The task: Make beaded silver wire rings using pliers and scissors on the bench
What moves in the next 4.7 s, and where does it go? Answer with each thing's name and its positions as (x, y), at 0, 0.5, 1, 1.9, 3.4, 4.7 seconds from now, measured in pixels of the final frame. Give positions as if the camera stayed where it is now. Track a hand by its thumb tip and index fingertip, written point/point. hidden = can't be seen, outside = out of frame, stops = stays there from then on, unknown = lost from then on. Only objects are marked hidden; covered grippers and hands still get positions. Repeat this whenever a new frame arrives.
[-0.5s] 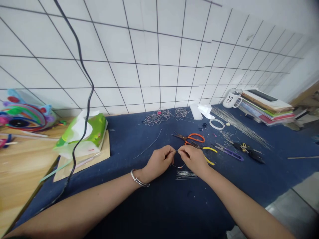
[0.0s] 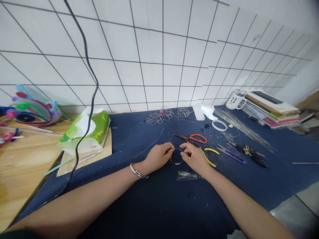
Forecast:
left hand: (173, 150)/(174, 154) (172, 150)/(174, 152) (170, 145)/(172, 144) (172, 157)/(175, 152) (175, 156)/(176, 148) (175, 160)/(179, 150)
right hand: (184, 153)/(181, 148) (186, 152)/(183, 150) (185, 155)/(182, 150) (183, 160)/(180, 150) (189, 154)/(186, 146) (184, 163)/(180, 150)

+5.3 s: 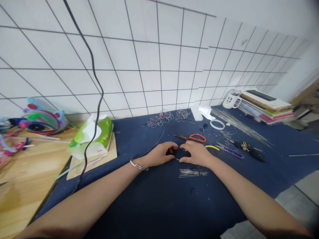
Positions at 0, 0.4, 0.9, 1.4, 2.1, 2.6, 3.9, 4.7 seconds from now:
single silver wire strand: (154, 145) (154, 145) (154, 145) (154, 145) (154, 145) (159, 139) (188, 139) (185, 130)
left hand: (174, 156)/(179, 148) (171, 155)/(177, 152) (174, 156)/(177, 155) (174, 156)/(175, 155) (174, 154)/(178, 154) (161, 142)/(158, 140) (192, 141)/(191, 144) (187, 130)/(189, 133)
right hand: (182, 161)/(181, 148) (180, 160)/(180, 147) (189, 159)/(184, 153) (189, 160)/(186, 156) (185, 160)/(186, 156) (198, 154)/(197, 148) (202, 140)/(200, 143) (206, 157)/(206, 146)

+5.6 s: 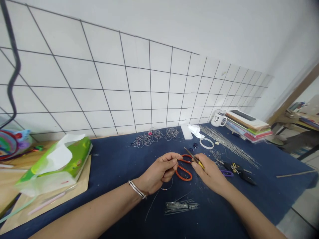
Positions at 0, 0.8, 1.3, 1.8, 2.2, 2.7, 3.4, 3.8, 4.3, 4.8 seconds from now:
single silver wire strand: (162, 186) (159, 186) (156, 187) (156, 188) (158, 197) (163, 191) (170, 175) (172, 182) (179, 147) (190, 143)
yellow-handled pliers: (196, 160) (192, 169) (190, 169) (189, 169) (187, 165) (180, 162) (182, 163) (194, 166) (195, 176) (195, 176)
left hand: (177, 159)/(181, 159) (177, 161)/(177, 165) (177, 162)/(178, 166) (178, 162)/(178, 166) (176, 163)/(177, 166) (172, 163)/(174, 165) (175, 165)/(175, 170) (172, 158)/(172, 162) (177, 143)/(174, 145) (180, 135)/(177, 136)
right hand: (195, 164)/(195, 163) (189, 172)/(188, 170) (189, 172)/(189, 174) (189, 172)/(191, 176) (188, 170)/(190, 170) (189, 163)/(186, 160) (189, 165)/(187, 162) (195, 169)/(195, 166) (203, 171)/(200, 166) (205, 150)/(201, 150)

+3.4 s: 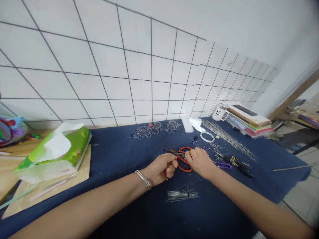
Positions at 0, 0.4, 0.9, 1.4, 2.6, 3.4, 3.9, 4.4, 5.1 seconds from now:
single silver wire strand: (172, 166) (173, 172) (180, 139) (191, 136) (196, 137) (195, 138) (193, 132) stops
yellow-handled pliers: (182, 155) (194, 158) (195, 168) stops
left hand: (177, 157)/(177, 162) (174, 150)/(174, 154) (179, 135)/(176, 137) (182, 127)/(179, 128) (198, 145)/(200, 144) (198, 145)/(201, 147) (195, 139)/(198, 140) stops
right hand: (190, 157)/(188, 154) (196, 161)/(196, 158) (204, 163)/(201, 158) (206, 143)/(202, 143) (208, 144)/(207, 148) (207, 143)/(206, 146) (205, 137)/(203, 139) stops

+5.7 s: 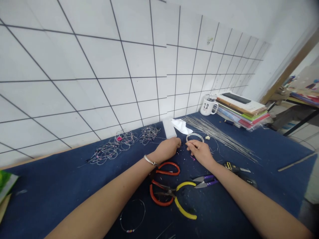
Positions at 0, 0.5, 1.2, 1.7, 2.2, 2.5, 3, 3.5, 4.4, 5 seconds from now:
single silver wire strand: (174, 141) (174, 140) (175, 142) (176, 142) (175, 142) (175, 143) (176, 142) (177, 144) (180, 147) (181, 153)
left hand: (177, 146)/(179, 147) (176, 146)/(179, 148) (176, 147)/(179, 148) (176, 147)/(179, 149) (175, 147)/(178, 149) (176, 147)/(179, 149) (178, 148)/(180, 149) (183, 147)/(183, 147) (181, 150)/(182, 144) (176, 154)/(176, 154)
right hand: (190, 144)/(187, 145) (187, 144)/(184, 146) (185, 146)/(183, 151) (185, 146)/(184, 153) (185, 146)/(184, 153) (185, 146)/(184, 154) (186, 145)/(184, 149) (189, 142)/(185, 144) (187, 155)/(184, 149) (190, 154)/(189, 156)

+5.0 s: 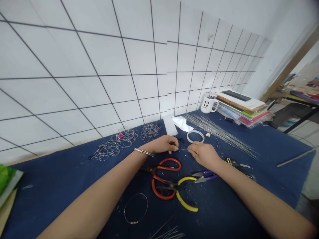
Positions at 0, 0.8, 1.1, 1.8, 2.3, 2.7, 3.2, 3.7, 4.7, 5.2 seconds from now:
left hand: (178, 150)/(178, 150) (177, 146)/(178, 147) (180, 147)/(182, 147) (180, 147)/(181, 147) (180, 147)/(181, 147) (180, 146)/(182, 147) (180, 146)/(182, 147) (181, 144)/(184, 145) (181, 154)/(185, 156) (179, 154)/(183, 156)
right hand: (191, 150)/(190, 152) (193, 149)/(194, 151) (192, 149)/(193, 151) (192, 149)/(192, 151) (192, 149)/(192, 151) (192, 149)/(191, 150) (190, 148)/(188, 149) (192, 147)/(189, 148) (197, 152)/(197, 155) (196, 153)/(194, 155)

